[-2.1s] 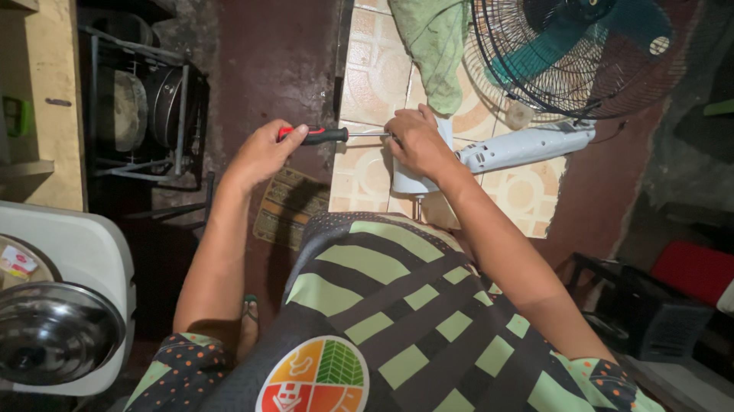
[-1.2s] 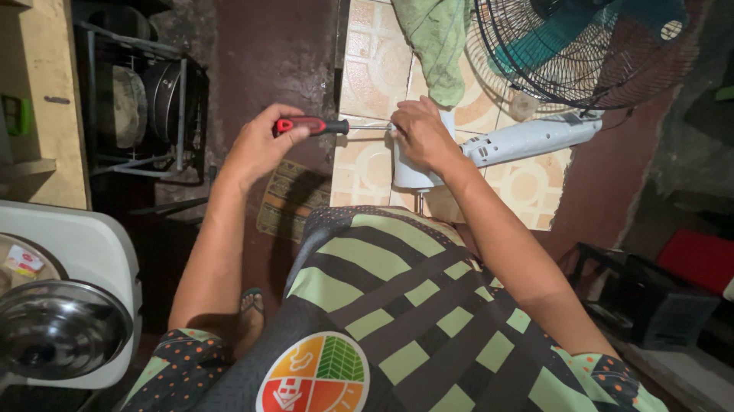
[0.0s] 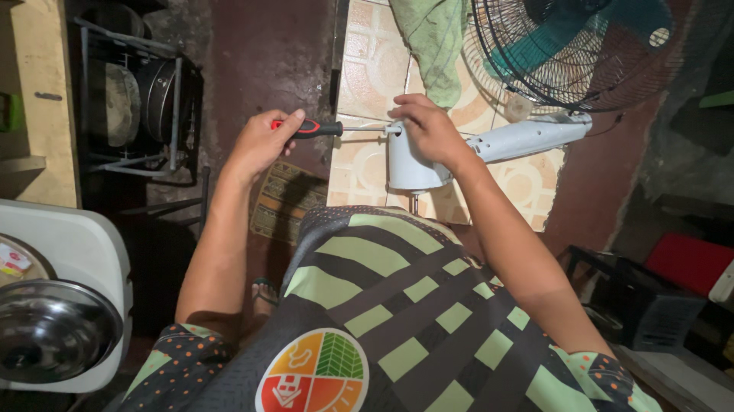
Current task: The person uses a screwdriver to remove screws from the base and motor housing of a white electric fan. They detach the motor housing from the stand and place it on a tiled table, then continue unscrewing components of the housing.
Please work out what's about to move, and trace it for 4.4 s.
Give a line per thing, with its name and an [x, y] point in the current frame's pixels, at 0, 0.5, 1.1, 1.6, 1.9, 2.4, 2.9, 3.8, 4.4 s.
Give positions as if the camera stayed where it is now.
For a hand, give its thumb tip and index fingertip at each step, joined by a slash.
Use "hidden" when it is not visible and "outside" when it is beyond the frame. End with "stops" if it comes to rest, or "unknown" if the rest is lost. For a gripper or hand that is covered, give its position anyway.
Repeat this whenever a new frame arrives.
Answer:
red and black screwdriver: [323, 129] [323, 126] [322, 128] [323, 129] [323, 134] [322, 136] [321, 138] [320, 140] [304, 138]
left hand: [302, 114]/[301, 132] [305, 131]/[299, 118] [302, 131]/[295, 127] [304, 125]/[294, 134] [300, 118]/[294, 149] [297, 122]/[284, 153] [295, 124]/[291, 152] [301, 140]/[296, 133] [270, 118]/[273, 153]
right hand: [406, 124]/[394, 116] [392, 137]/[390, 131] [394, 138]/[388, 131] [386, 141]/[385, 128] [385, 144]/[381, 127] [382, 142]/[384, 132] [381, 144]/[383, 132] [380, 143]/[382, 133] [386, 140]/[383, 113]

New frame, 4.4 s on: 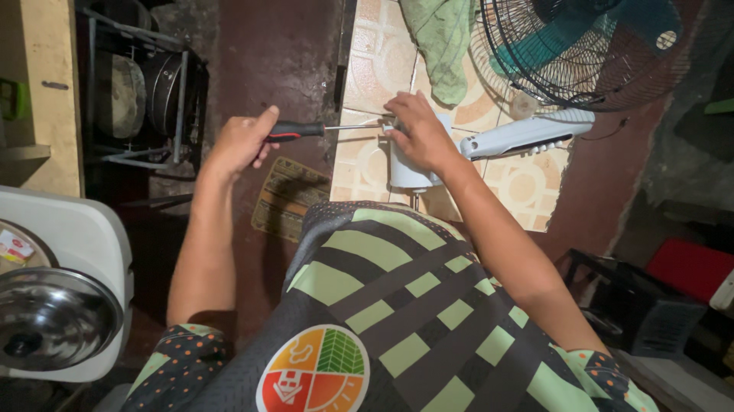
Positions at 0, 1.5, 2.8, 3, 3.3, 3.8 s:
red and black screwdriver: [307, 129] [461, 113] [442, 106] [450, 110] stops
left hand: [274, 109]/[276, 145] [384, 118]/[383, 135] [390, 125]/[387, 136] [392, 122]/[392, 141] [385, 121]/[392, 140] [385, 124]/[389, 141]
right hand: [389, 133]/[387, 107] [453, 115]/[454, 108] [434, 95]/[436, 92] [400, 133]/[401, 114] [392, 140]/[394, 118] [397, 140]/[397, 117]

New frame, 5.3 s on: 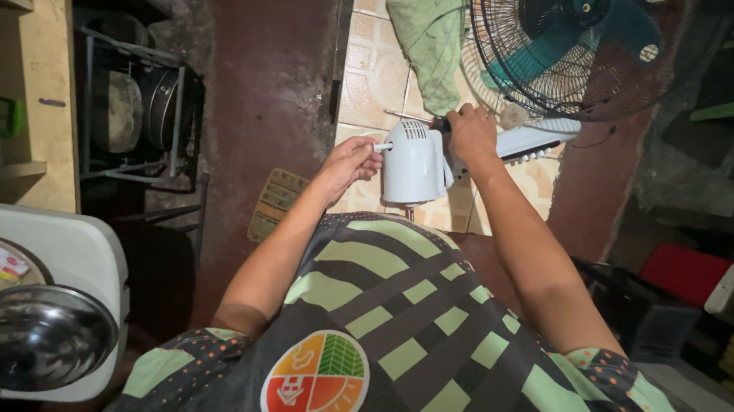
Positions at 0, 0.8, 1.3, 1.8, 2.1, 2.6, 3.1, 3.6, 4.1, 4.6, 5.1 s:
red and black screwdriver: [439, 124] [305, 158] [307, 157] [314, 153] [312, 150] [314, 156] [314, 150] [316, 155] stops
left hand: [369, 147]/[377, 145] [292, 175]/[296, 153] [292, 170]/[299, 152] [303, 167]/[312, 146] [301, 163]/[312, 142] [302, 150]/[305, 152] [303, 160]/[298, 144] [301, 160]/[294, 142] [290, 140]/[286, 151] [283, 134]/[286, 155] [288, 140]/[286, 156]
right hand: [451, 132]/[449, 117] [400, 131]/[398, 120] [382, 156]/[381, 146] [381, 153]/[381, 147] stops

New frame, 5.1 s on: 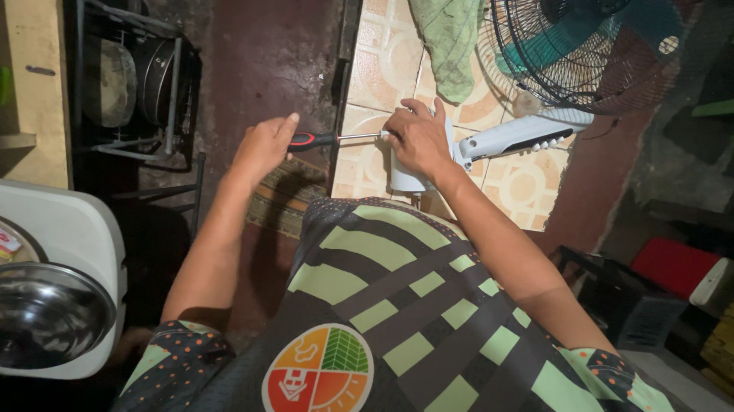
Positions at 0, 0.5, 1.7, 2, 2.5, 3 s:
red and black screwdriver: [321, 140] [322, 138] [320, 133] [315, 132] [334, 99] [425, 87]
small white oscillation knob: [385, 135] [386, 134] [383, 132] [378, 129] [403, 103] [485, 110]
left hand: [295, 119]/[291, 136] [292, 127]/[292, 133] [285, 113]/[290, 133] [286, 116]/[289, 127] [305, 79]/[310, 90] [405, 63]/[400, 69]
right hand: [386, 139]/[388, 133] [387, 139]/[388, 131] [387, 139]/[385, 130] [387, 135]/[379, 126] [406, 106]/[405, 94] [487, 116]/[488, 106]

